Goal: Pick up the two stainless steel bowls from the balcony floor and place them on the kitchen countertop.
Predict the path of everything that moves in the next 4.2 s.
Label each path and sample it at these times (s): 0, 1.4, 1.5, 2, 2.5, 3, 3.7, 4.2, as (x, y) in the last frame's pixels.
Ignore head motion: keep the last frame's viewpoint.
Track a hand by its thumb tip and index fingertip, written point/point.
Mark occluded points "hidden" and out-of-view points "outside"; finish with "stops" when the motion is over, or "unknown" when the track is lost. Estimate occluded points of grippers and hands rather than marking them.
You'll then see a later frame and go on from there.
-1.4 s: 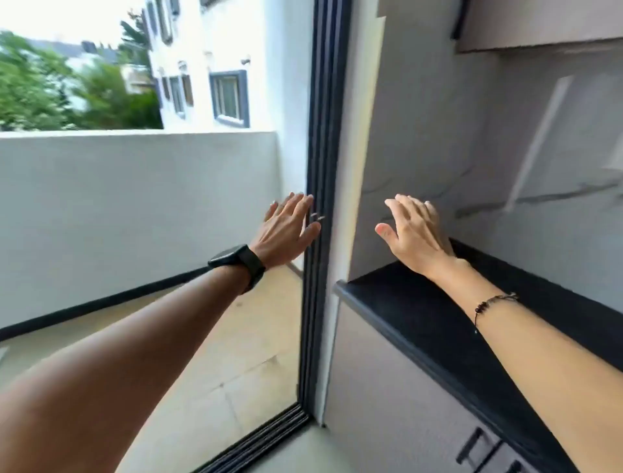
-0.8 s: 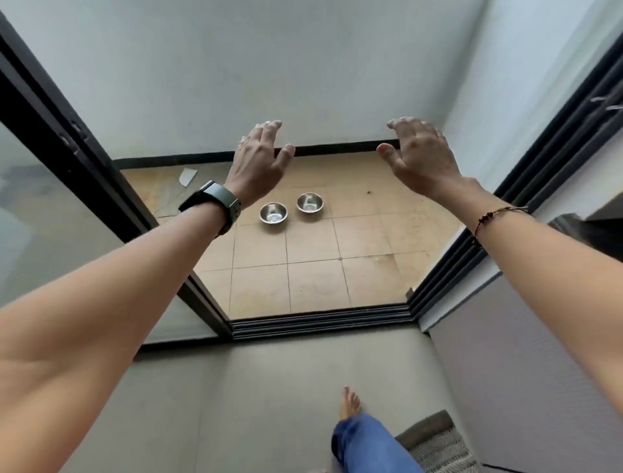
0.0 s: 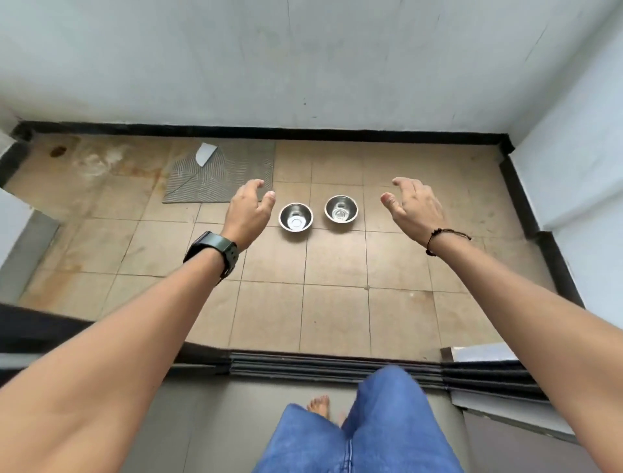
stainless steel bowl: (296, 217) (296, 217) (296, 217) (290, 222) (329, 163) (416, 123) (543, 275) outside
stainless steel bowl: (341, 210) (341, 210) (341, 210) (342, 210) (392, 166) (475, 161) (581, 441) outside
left hand: (272, 192)/(263, 184) (302, 212)/(302, 219) (302, 216)/(300, 225) (307, 263)/(299, 257) (322, 171)/(319, 169) (395, 123)/(398, 116) (498, 252)/(525, 254) outside
right hand: (385, 193)/(394, 181) (346, 204)/(357, 207) (344, 208)/(356, 214) (348, 224)/(348, 221) (393, 184)/(399, 178) (451, 185)/(467, 181) (508, 443)/outside outside

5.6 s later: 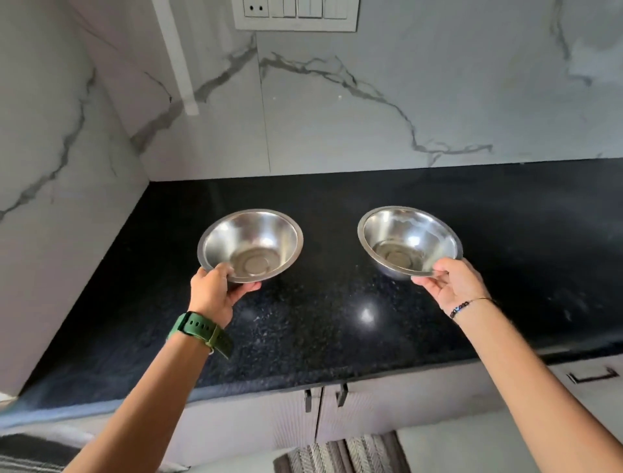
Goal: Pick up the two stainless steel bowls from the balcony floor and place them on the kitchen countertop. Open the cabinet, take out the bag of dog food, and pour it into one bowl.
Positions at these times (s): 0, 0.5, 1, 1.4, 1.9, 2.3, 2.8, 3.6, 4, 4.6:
stainless steel bowl: (250, 246) (273, 220) (270, 218) (275, 213) (275, 213) hidden hidden hidden hidden hidden
stainless steel bowl: (410, 242) (401, 213) (396, 209) (400, 202) (400, 202) hidden hidden hidden hidden hidden
left hand: (234, 273)/(229, 262) (261, 242)/(250, 237) (243, 227)/(235, 240) (258, 134)/(231, 133) outside outside outside unknown
right hand: (429, 266)/(431, 249) (419, 233)/(417, 220) (413, 219)/(430, 215) (391, 143)/(408, 128) outside outside outside unknown

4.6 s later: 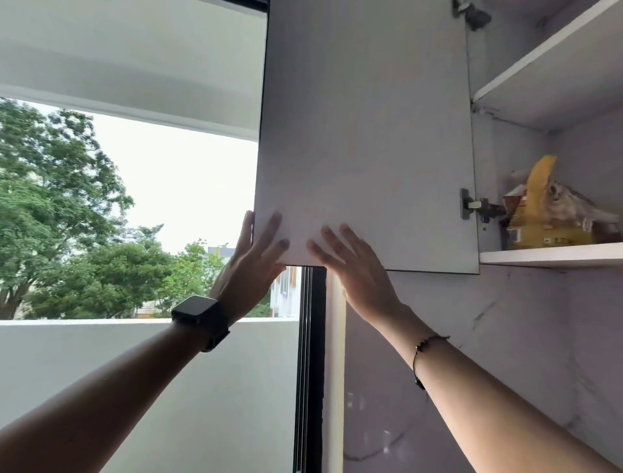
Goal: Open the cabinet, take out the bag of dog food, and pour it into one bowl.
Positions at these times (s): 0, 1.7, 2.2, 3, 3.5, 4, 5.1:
cabinet door with WS 19 label: (368, 127) (465, 176) stops
right hand: (343, 262)/(315, 245) outside unknown

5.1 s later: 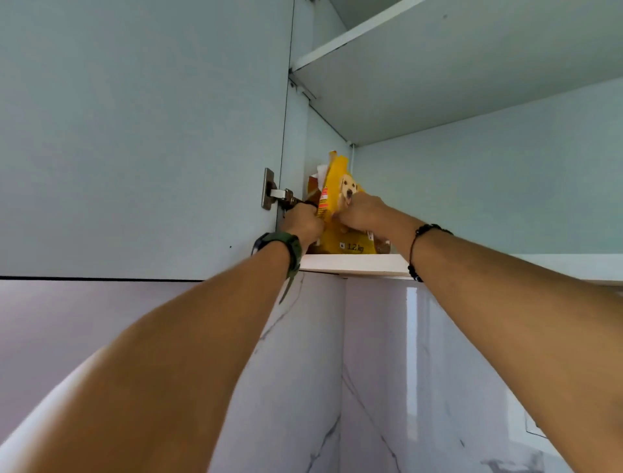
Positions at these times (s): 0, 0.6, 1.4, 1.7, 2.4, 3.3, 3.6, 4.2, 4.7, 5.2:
yellow dog food bag: (343, 212) (350, 195) outside hidden hidden hidden hidden hidden hidden hidden
left hand: (320, 222)/(326, 226) (294, 191)/(300, 191) outside unknown
right hand: (331, 210)/(345, 208) (382, 172)/(384, 196) outside unknown

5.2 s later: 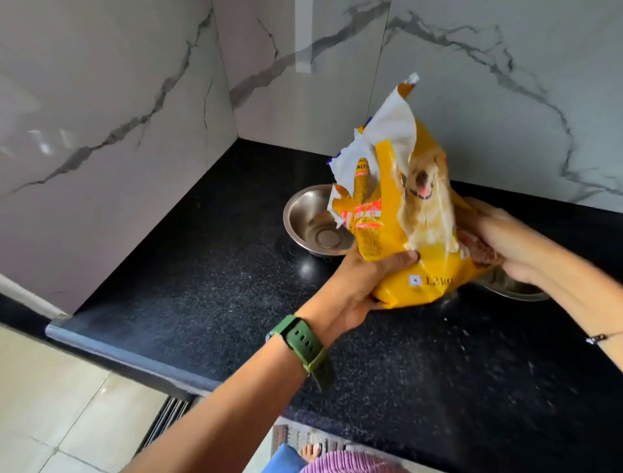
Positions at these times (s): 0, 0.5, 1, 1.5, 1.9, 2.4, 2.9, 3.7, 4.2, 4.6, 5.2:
yellow dog food bag: (409, 215) (410, 193) (413, 193) (415, 187) (414, 195) (422, 189) (420, 188) (416, 196) (415, 198) (415, 193) (425, 185)
left hand: (417, 255)/(398, 228) (421, 231)/(403, 218) (427, 228)/(406, 211) (422, 229)/(409, 213) (419, 232)/(409, 220) (423, 229)/(408, 214) (420, 229)/(404, 212) (419, 234)/(399, 217) (419, 235)/(395, 220) (421, 227)/(400, 212) (429, 224)/(409, 208)
right hand: (440, 208)/(433, 207) (435, 179)/(429, 188) (444, 178)/(437, 184) (455, 169)/(451, 179) (456, 180)/(445, 183) (470, 174)/(460, 174) (466, 182)/(452, 174) (457, 188)/(444, 180) (455, 186)/(443, 184) (455, 176)/(448, 174) (473, 163)/(461, 148)

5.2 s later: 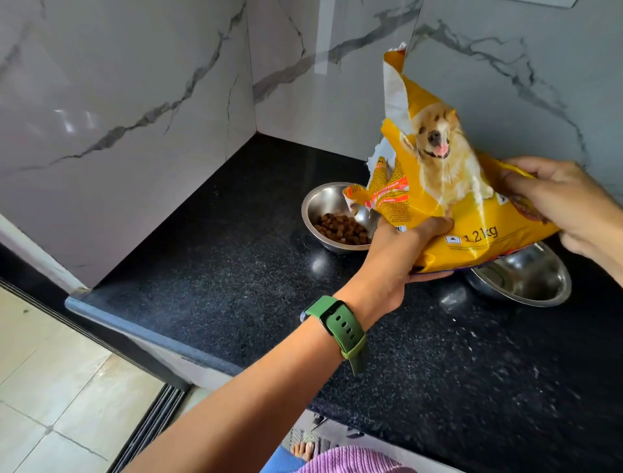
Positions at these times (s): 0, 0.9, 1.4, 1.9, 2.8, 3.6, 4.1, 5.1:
right hand: (495, 167)/(484, 153) (488, 166)/(480, 152) (485, 168)/(476, 162) (489, 171)/(481, 164) (486, 170)/(476, 164) (505, 162)/(494, 156) (510, 154)/(503, 133) (501, 169)/(492, 162)

